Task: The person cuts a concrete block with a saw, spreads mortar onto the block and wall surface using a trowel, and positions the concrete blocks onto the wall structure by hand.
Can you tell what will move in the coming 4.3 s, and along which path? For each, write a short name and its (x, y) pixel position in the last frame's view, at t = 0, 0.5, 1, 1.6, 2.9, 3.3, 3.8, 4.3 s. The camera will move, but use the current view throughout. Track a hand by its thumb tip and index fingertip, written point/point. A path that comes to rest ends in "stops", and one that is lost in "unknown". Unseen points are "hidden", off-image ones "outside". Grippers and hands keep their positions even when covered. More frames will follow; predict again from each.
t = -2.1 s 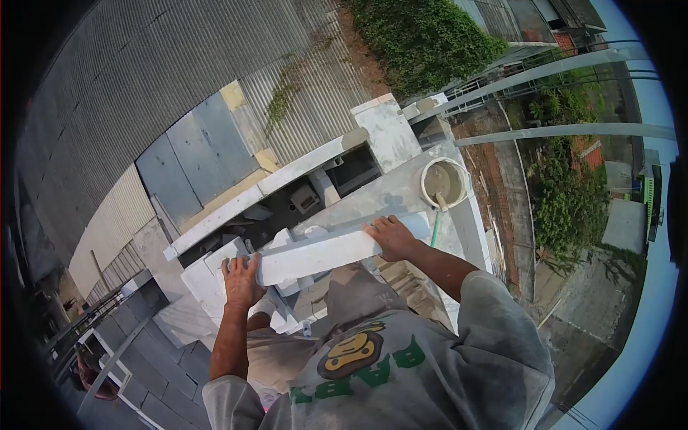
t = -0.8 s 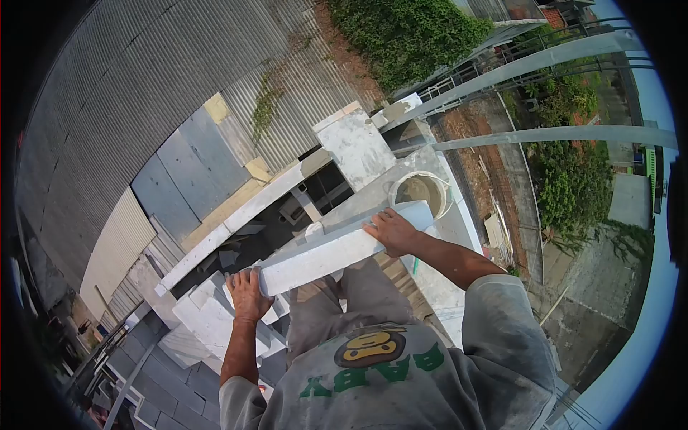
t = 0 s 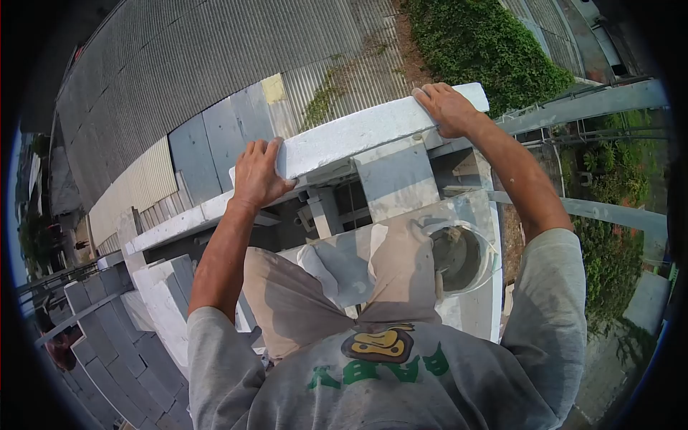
large white concrete block: (355, 133) (395, 128) (403, 131) (404, 132) (393, 137) (398, 136) (409, 134) (431, 131)
left hand: (287, 183)/(277, 143) (340, 162)/(335, 128) (353, 159)/(347, 123) (357, 162)/(353, 129) (331, 176)/(326, 136) (335, 175)/(329, 137) (374, 169)/(364, 126) (383, 158)/(381, 120)
right hand: (441, 123)/(416, 93) (463, 124)/(445, 100) (470, 125)/(454, 103) (474, 130)/(458, 106) (468, 126)/(458, 105) (466, 125)/(456, 105) (455, 137)/(450, 110) (483, 161)/(482, 157)

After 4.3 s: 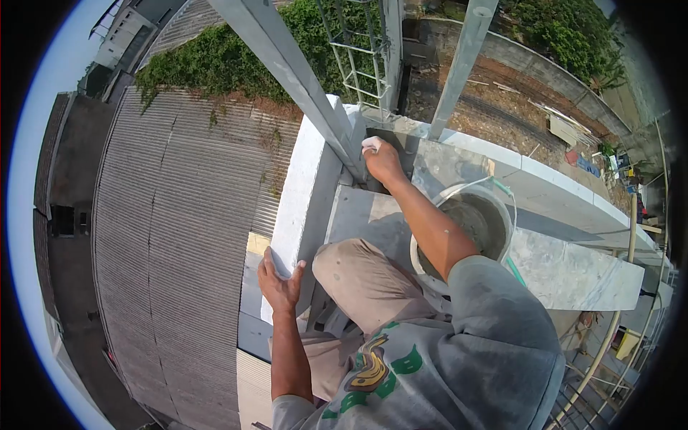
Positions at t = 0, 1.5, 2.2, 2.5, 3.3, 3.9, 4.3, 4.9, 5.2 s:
large white concrete block: (304, 199) (300, 206) (294, 215) (293, 218) (300, 203) stops
small white block fragment: (371, 144) (388, 114) (398, 160) (387, 158) (364, 165) (364, 162) (361, 173) (349, 175) (353, 173)
left hand: (303, 265)/(266, 249) (297, 261)/(266, 250) (299, 261)/(267, 250) (300, 264)/(266, 250) (296, 296)/(259, 286) stops
right hand: (366, 148)/(364, 145) (372, 119)/(379, 121) (386, 169)/(391, 165) (376, 168)/(381, 165) (356, 169)/(358, 170) (358, 166)/(357, 170) (353, 174)/(353, 178) (345, 169)/(344, 170) (345, 167)/(344, 171)

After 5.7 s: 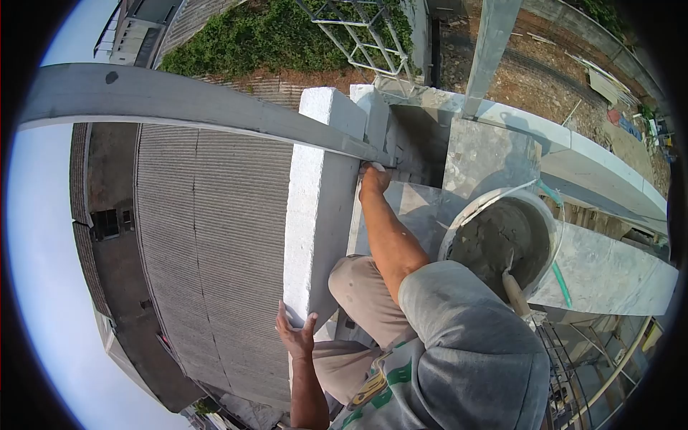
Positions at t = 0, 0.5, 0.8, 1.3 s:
small white block fragment: (376, 167) (389, 159) (376, 126) (375, 122)
left hand: (318, 316)/(279, 303) (318, 316)/(280, 303) (316, 275)/(276, 259) (320, 259)/(281, 243)
right hand: (363, 163)/(367, 163) (379, 155)/(380, 158) (371, 129)/(373, 128) (365, 131)/(373, 130)

